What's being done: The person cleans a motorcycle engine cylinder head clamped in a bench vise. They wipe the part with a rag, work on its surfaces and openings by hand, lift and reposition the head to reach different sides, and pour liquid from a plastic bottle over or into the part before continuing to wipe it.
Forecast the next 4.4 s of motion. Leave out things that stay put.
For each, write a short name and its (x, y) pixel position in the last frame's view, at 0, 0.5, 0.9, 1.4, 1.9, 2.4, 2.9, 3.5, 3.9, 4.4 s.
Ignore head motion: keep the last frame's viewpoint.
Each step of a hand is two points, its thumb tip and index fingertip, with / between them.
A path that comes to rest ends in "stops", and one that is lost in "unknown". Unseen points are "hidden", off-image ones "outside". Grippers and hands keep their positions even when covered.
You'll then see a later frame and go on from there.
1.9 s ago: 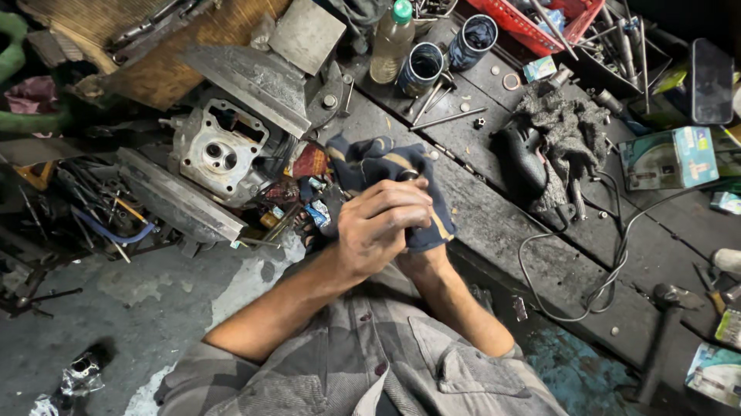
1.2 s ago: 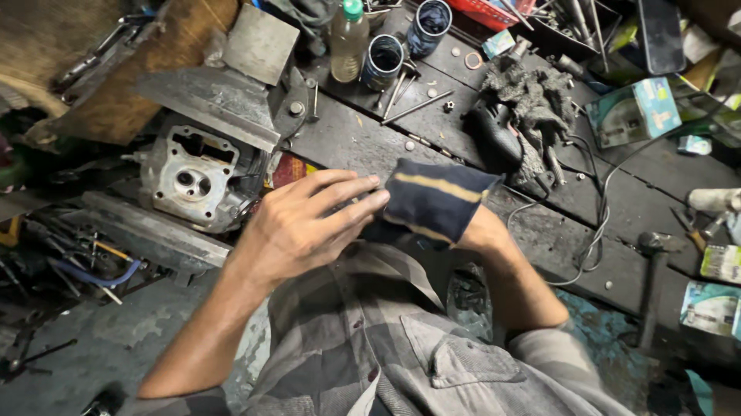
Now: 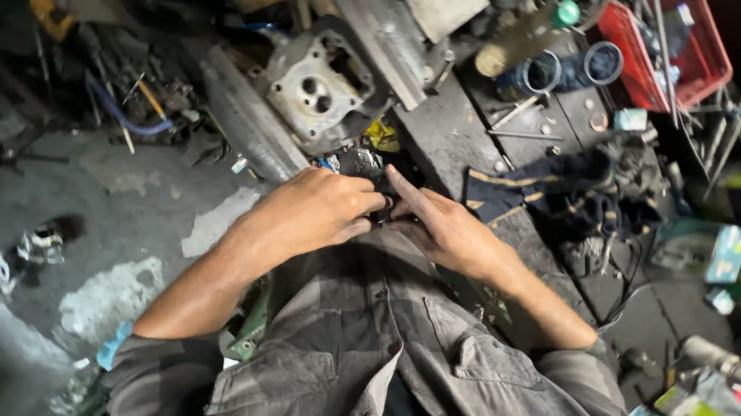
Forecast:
steel engine valve: (383, 206) (338, 86) (340, 91) (328, 97) (330, 102) (359, 109) (361, 107) (363, 106) (366, 110) (365, 113)
left hand: (372, 231)/(382, 204) (353, 228)/(358, 211) (347, 227)/(354, 218) (349, 175)/(355, 164) (352, 177)/(356, 169) (346, 172)/(342, 163) (346, 172)/(345, 157) (340, 164)/(348, 146) (343, 160)/(351, 150) (345, 173)/(349, 163)
right hand: (399, 237)/(394, 166) (348, 86)/(353, 59) (350, 94)/(356, 71) (362, 113)/(326, 84) (347, 125)/(327, 98) (349, 125)/(348, 114) (370, 135)/(345, 116) (367, 138)/(354, 110) (371, 143)/(348, 114) (375, 133)/(357, 111)

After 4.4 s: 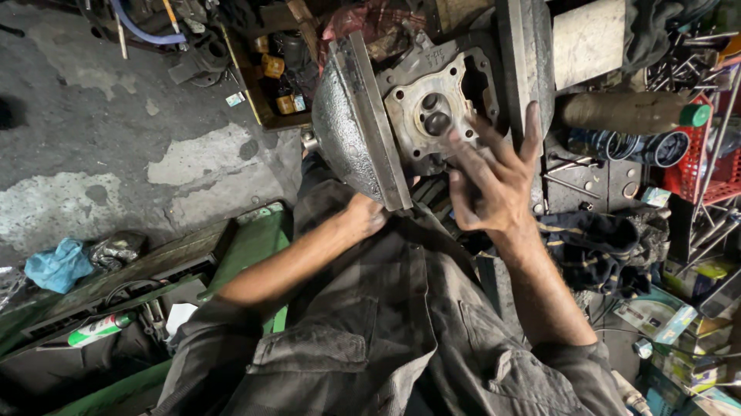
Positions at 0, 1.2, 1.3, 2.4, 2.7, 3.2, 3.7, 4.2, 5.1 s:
steel engine valve: (437, 124) (434, 122) (431, 126) (433, 127) (433, 128) (431, 107) (431, 103) (431, 97) (427, 111)
left hand: (396, 178)/(401, 167) (404, 183)/(393, 177) (399, 182)/(393, 176) (397, 179)/(389, 175) (395, 179)/(392, 175) (395, 162)/(397, 158) (388, 149)/(401, 143) (387, 150)/(400, 148) (391, 163)/(389, 157)
right hand: (468, 172)/(459, 143) (473, 176)/(472, 135) (474, 178)/(462, 143) (459, 181)/(462, 130) (458, 178)/(457, 142) (436, 137)/(432, 105) (439, 125)/(431, 97) (436, 120)/(433, 94) (442, 134)/(431, 108)

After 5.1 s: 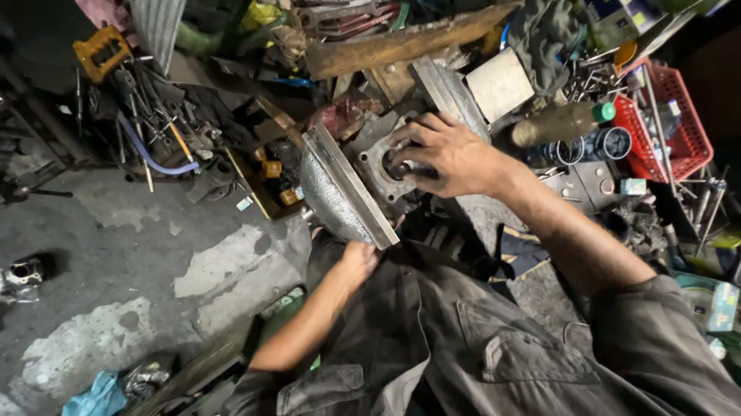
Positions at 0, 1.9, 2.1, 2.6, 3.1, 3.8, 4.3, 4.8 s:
finned aluminium cylinder head: (388, 156) (388, 156) (388, 156) (388, 156) (388, 156) (401, 159) (419, 201) (548, 334)
steel vise handle bar: hidden hidden hidden (340, 220) (378, 221) (354, 259) (287, 201) hidden
left hand: (386, 219)/(383, 214) (384, 232)/(391, 218) (371, 251)/(365, 230) (372, 260)/(358, 242) (359, 295)/(358, 285) (336, 242)/(373, 255) (203, 204)/(236, 217) (480, 310)/(471, 243)
right hand: (414, 181)/(399, 164) (639, 132)/(663, 86) (541, 178)/(543, 149) (534, 156)/(532, 152) (521, 197)/(518, 188) (402, 203)/(414, 173) (420, 239)/(430, 205) (546, 352)/(495, 302)

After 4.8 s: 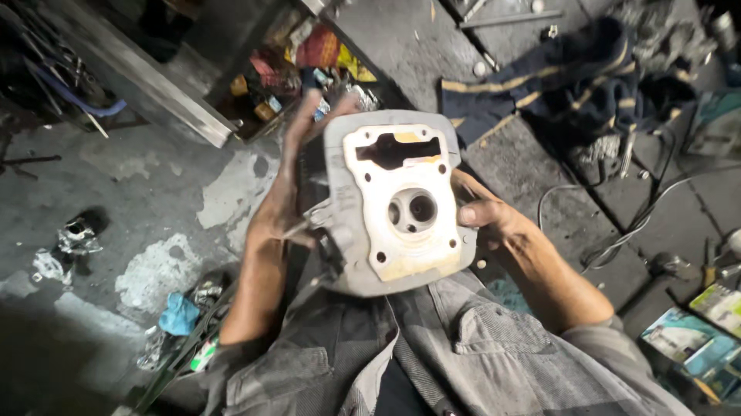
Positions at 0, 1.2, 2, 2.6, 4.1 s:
finned aluminium cylinder head: (399, 199) (387, 227) (347, 228) (339, 195) (362, 185)
left hand: (317, 184)/(304, 95) (296, 148)/(321, 152) (259, 161)/(286, 132) (286, 159)/(304, 118) (331, 227)/(290, 115)
right hand: (465, 220)/(428, 173) (454, 254)/(423, 169) (424, 267)/(404, 160) (424, 233)/(407, 140) (425, 181)/(399, 185)

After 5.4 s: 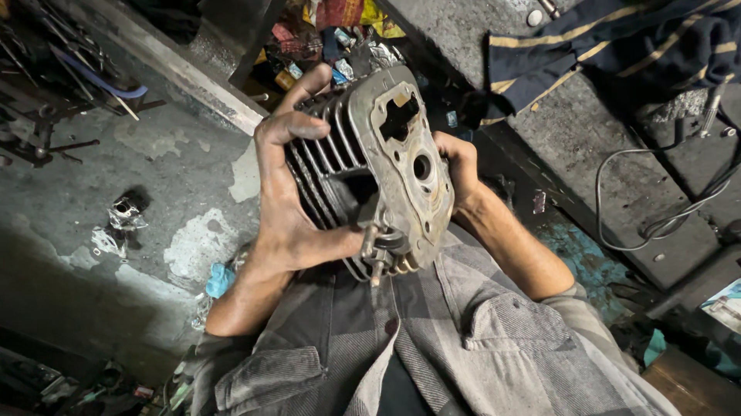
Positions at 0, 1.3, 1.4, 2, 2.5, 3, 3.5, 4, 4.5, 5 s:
finned aluminium cylinder head: (376, 173) (394, 137) (390, 120) (353, 50) outside outside outside outside outside outside
steel vise handle bar: hidden hidden hidden hidden (298, 124) (164, 70) (158, 72) (152, 74) (145, 77) (109, 71)
left hand: (369, 233)/(318, 131) (321, 157)/(312, 57) (321, 138)/(311, 48) (339, 127)/(345, 109) (268, 104)/(292, 103) (73, 19)/(112, 17) (262, 55)/(257, 47) (194, 53)/(206, 17) outside/(25, 14) outside/(41, 66)
right hand: (429, 146)/(405, 152) (444, 168)/(455, 89) (435, 162)/(442, 88) (388, 92)/(407, 30) (315, 53)/(356, 3) (301, 36)/outside (302, 38)/outside (282, 13)/outside (278, 15)/outside outside

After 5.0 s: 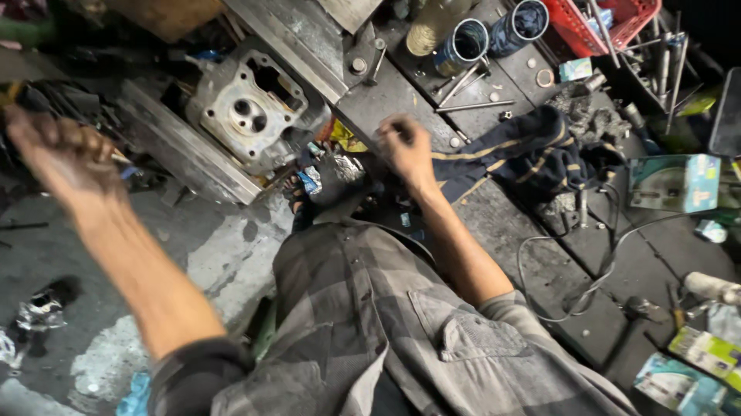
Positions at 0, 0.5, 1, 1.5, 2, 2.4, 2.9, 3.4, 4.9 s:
steel engine valve: hidden hidden hidden (360, 158) (409, 119) (444, 91) (482, 60) (482, 51) (485, 61)
steel vise handle bar: (125, 159) (276, 190) (276, 190) (276, 190) (276, 190) (276, 190) hidden hidden hidden
left hand: (20, 122)/(63, 152) (92, 197)/(59, 169) (341, 208)/(350, 194) (357, 187)/(348, 161) (346, 198)/(356, 204) (359, 225)/(376, 236) (342, 223)/(361, 235) (332, 218)/(353, 230) (336, 207)/(342, 223)
right hand: (386, 129)/(385, 125) (435, 71)/(429, 45) (440, 87)/(433, 55) (381, 154)/(369, 135) (501, 70)/(485, 44) (493, 57)/(476, 44) (477, 78)/(476, 56) (468, 75)/(473, 39) (471, 74)/(476, 49)

